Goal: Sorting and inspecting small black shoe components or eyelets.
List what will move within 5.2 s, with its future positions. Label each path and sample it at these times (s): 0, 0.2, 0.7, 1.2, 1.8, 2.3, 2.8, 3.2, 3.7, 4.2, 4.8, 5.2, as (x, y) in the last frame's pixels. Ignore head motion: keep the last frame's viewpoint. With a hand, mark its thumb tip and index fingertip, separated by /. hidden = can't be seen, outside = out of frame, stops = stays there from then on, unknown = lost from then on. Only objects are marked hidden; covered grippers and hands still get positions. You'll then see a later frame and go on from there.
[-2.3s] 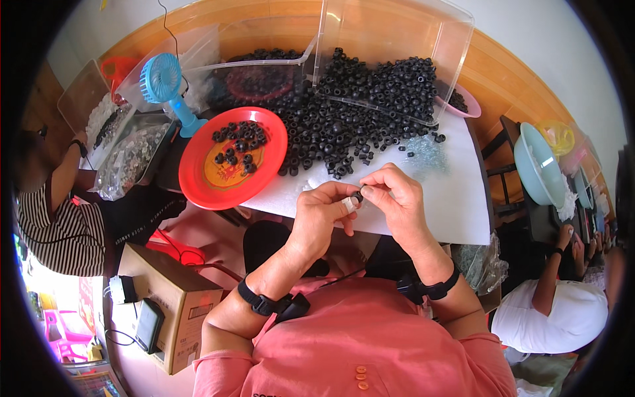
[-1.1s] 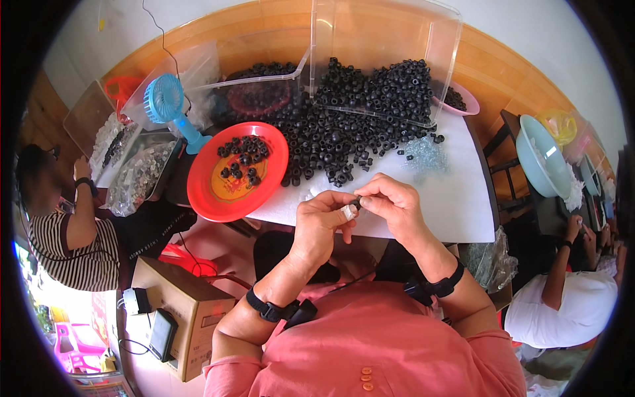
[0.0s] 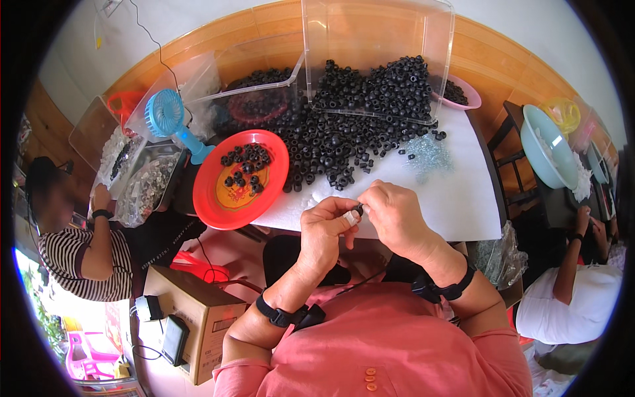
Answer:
left hand: (356, 211)/(356, 206) (356, 210)/(356, 205) (350, 204)/(354, 199) (356, 216)/(359, 217) (357, 217)/(358, 219) (311, 196)/(313, 197) (384, 189)/(392, 161) (404, 216)/(411, 181) (366, 230)/(377, 208) (322, 201)/(326, 193) (355, 198)/(354, 195) (367, 208)/(372, 195)
right hand: (368, 209)/(369, 204) (365, 212)/(369, 207) (355, 214)/(362, 206) (356, 224)/(366, 211) (353, 224)/(364, 214) (361, 220)/(371, 202) (423, 184)/(424, 175) (421, 193)/(420, 183) (408, 188)/(407, 185) (401, 188)/(399, 185) (407, 191)/(405, 188) (387, 199)/(385, 193)

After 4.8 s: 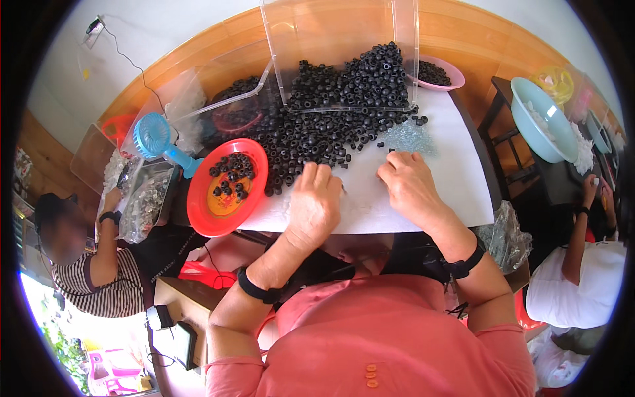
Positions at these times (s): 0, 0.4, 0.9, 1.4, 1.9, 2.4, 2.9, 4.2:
black plastic eyelet: hidden (354, 195) (353, 200) (345, 206) (337, 208) (313, 212) (307, 210) (307, 209)
left hand: (335, 195)/(334, 191) (349, 203)/(351, 190) (352, 206)/(354, 194) (345, 211)/(347, 199) (340, 211)/(341, 204) (314, 214)/(315, 207) (306, 214)/(308, 204) (306, 212)/(307, 202)
right hand: (389, 181)/(387, 179) (366, 193)/(362, 187) (362, 194)/(358, 186) (353, 201)/(348, 194) (348, 208)/(337, 201) (333, 223)/(322, 210) (320, 183)/(319, 180) (338, 191)/(338, 188)

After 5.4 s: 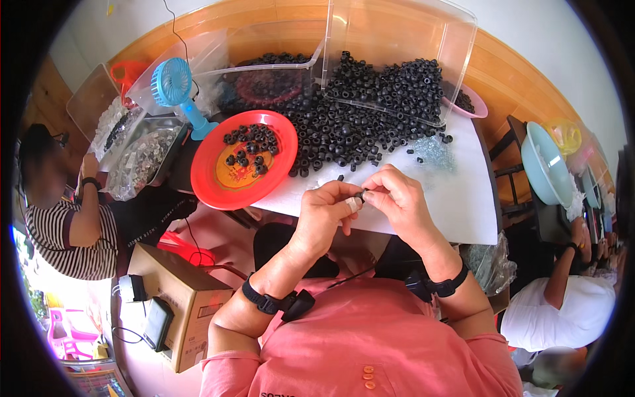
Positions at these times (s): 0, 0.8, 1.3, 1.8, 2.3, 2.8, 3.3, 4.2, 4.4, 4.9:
black plastic eyelet: (359, 197) (361, 204) (357, 203) (366, 198) (363, 211) (350, 204) hidden hidden hidden hidden
left hand: (357, 201)/(360, 195) (358, 206)/(360, 201) (357, 203)/(358, 200) (360, 201)/(363, 205) (360, 205)/(360, 214) (340, 197)/(342, 206) (310, 181)/(310, 171) (351, 197)/(359, 185) (362, 201)/(365, 188) (368, 204)/(368, 191)
right hand: (367, 194)/(372, 190) (373, 205)/(375, 203) (364, 211)/(371, 206) (366, 204)/(378, 200) (358, 213)/(370, 201) (355, 213)/(365, 203) (399, 178)/(400, 176) (389, 190)/(392, 186) (382, 195)/(384, 189) (386, 194)/(388, 189)

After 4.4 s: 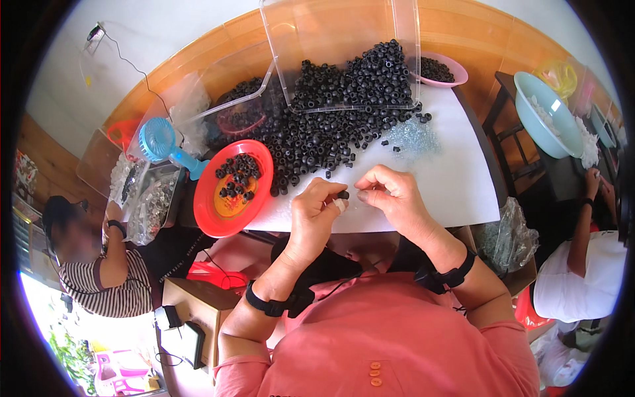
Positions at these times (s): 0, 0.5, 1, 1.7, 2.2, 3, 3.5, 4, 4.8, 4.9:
black plastic eyelet: (343, 195) (346, 201) (351, 206) (349, 210) (339, 217) (302, 205) (304, 203) (320, 206) (339, 196) (338, 199)
small black cylindrical insert: (317, 188) (317, 188) (317, 188) (317, 188) (317, 188) (317, 188) (339, 184) (359, 180) (340, 191) hidden
left hand: (344, 205)/(345, 191) (347, 207)/(346, 195) (351, 214)/(351, 198) (346, 218)/(341, 190) (334, 220)/(330, 195) (295, 210)/(300, 198) (300, 208)/(304, 198) (316, 210)/(320, 198) (336, 199)/(341, 193) (337, 200)/(341, 195)
right hand: (361, 195)/(362, 189) (359, 196)/(360, 190) (358, 203)/(362, 198) (358, 205)/(362, 200) (348, 224)/(344, 215) outside (333, 189)/(329, 188) (363, 182)/(361, 181) (340, 192)/(345, 188) (338, 193)/(344, 190)

